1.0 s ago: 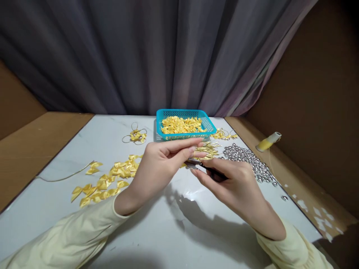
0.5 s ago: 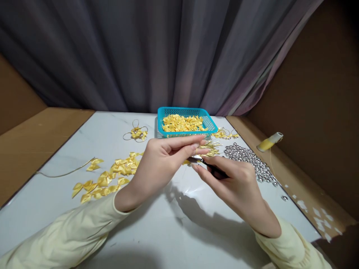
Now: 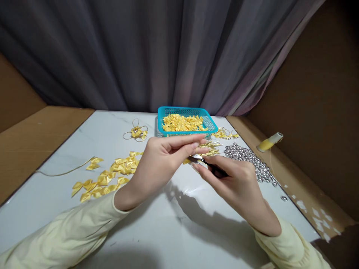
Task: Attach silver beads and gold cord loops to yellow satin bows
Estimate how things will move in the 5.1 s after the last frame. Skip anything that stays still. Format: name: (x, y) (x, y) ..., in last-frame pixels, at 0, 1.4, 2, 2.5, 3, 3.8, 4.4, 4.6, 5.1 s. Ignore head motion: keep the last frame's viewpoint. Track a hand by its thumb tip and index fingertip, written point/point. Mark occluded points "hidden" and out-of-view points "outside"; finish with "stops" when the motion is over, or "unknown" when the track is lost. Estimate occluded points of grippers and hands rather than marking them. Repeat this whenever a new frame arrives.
black thread snips: (208, 166) (209, 166) (217, 184) hidden hidden (203, 182) stops
yellow satin bow with bead and gold loop: (187, 161) (188, 162) (158, 184) (160, 184) (171, 184) (183, 184) (178, 175) (181, 182) (176, 172)
left hand: (201, 144)/(208, 139) (201, 144)/(207, 138) (141, 149)/(146, 148) (158, 187)/(157, 192) (156, 182)/(168, 181) (158, 186)/(163, 167) (174, 184)/(171, 199) (176, 187)/(170, 199) (165, 153)/(175, 172)
right hand: (200, 167)/(206, 172) (202, 166)/(206, 174) (218, 186)/(222, 190) (183, 183)/(175, 176) (190, 182)/(178, 188) (204, 200)/(194, 195) (216, 184)/(209, 156) (198, 184)/(191, 174) (189, 175)/(194, 176)

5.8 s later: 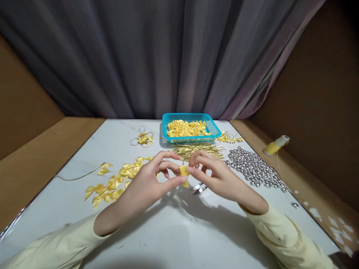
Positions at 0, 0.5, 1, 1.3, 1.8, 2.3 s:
yellow satin bow with bead and gold loop: (184, 173) (189, 171) (187, 165) (185, 163) (186, 176) (192, 176)
left hand: (188, 176)/(181, 162) (187, 181)/(184, 158) (179, 167)/(175, 152) (175, 172)/(176, 152) (182, 172)/(181, 166) (186, 171)/(188, 166)
right hand: (189, 172)/(191, 175) (194, 163)/(196, 171) (192, 165)/(193, 174) (191, 164)/(189, 174) (184, 183)/(192, 164) (186, 183)/(190, 180)

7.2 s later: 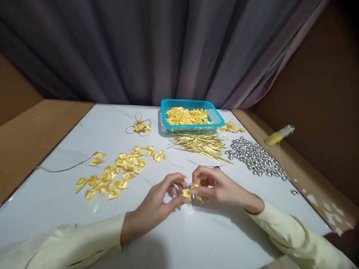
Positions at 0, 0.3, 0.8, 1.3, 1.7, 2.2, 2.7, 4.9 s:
yellow satin bow: (192, 194) (191, 196) (190, 200) (188, 201) (188, 201) (187, 199) (189, 198) hidden
needle with thin yellow thread: (176, 165) (176, 165) (176, 165) (176, 165) (176, 165) (176, 165) (179, 165) (170, 152)
left hand: (185, 197)/(184, 183) (192, 194)/(191, 194) (194, 200)/(193, 202) (199, 208)/(192, 204) (197, 197)/(192, 202) (200, 202)/(197, 197) (196, 203)/(194, 206) (160, 188)/(165, 196)
right hand: (192, 197)/(197, 187) (206, 202)/(208, 192) (209, 203)/(209, 196) (211, 208)/(210, 197) (208, 205)/(207, 197) (206, 207)/(206, 199) (186, 174)/(187, 168) (177, 147)/(181, 147)

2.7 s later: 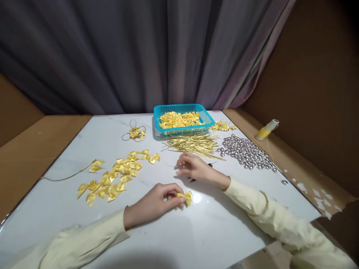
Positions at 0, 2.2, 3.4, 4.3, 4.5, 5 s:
yellow satin bow: (185, 197) hidden (165, 189) stops
needle with thin yellow thread: (172, 167) (160, 154) (188, 128) (189, 128) (184, 130) (192, 130)
left hand: (185, 198)/(184, 202) (144, 183)/(151, 191) (206, 135)/(199, 149) (190, 146)/(182, 161) (175, 151)/(164, 165) (212, 136)/(211, 137)
right hand: (177, 174)/(178, 169) (162, 149)/(165, 149) (200, 115)/(189, 113) (206, 113)/(201, 111) (202, 118)/(198, 120) (200, 126)/(197, 134)

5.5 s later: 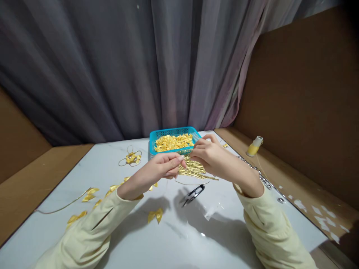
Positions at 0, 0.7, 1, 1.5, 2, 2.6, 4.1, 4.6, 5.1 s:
needle with thin yellow thread: (187, 156) (184, 152) (186, 154) (185, 160) (184, 158) (184, 156) (179, 162) (162, 168) (167, 165)
left hand: (183, 157)/(185, 169) (179, 150)/(188, 153) (183, 157)/(184, 159) (186, 166)/(187, 173) (186, 164)/(183, 172) (183, 157)/(184, 161) (182, 156)/(178, 155) (170, 145)/(169, 145) (154, 151)/(153, 151)
right hand: (195, 155)/(194, 166) (191, 156)/(197, 166) (200, 161)/(199, 168) (198, 163)/(199, 168) (189, 157)/(194, 166) (184, 160)/(190, 156) (174, 173)/(167, 154) (160, 196)/(157, 197) (180, 187)/(175, 183)

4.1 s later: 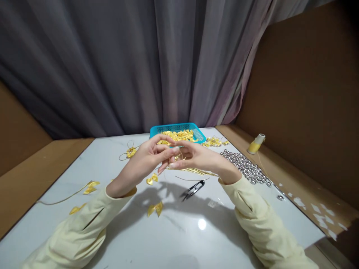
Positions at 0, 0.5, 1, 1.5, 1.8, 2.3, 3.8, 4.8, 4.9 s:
needle with thin yellow thread: (177, 155) (160, 162) (165, 159) (188, 167) (190, 161) (169, 155) (200, 147) (200, 140) (199, 141)
left hand: (180, 149)/(176, 149) (168, 138)/(168, 139) (152, 145)/(151, 145) (193, 175)/(189, 191) (188, 168)/(187, 179) (165, 141)/(169, 142) (208, 146)/(205, 161) (190, 145)/(193, 146) (194, 147)/(201, 151)
right hand: (171, 166)/(166, 148) (158, 189)/(155, 190) (178, 181)/(173, 177) (201, 173)/(191, 169) (199, 161)/(192, 154) (166, 170)/(163, 171) (201, 154)/(204, 158) (206, 136)/(205, 141) (206, 139)/(204, 145)

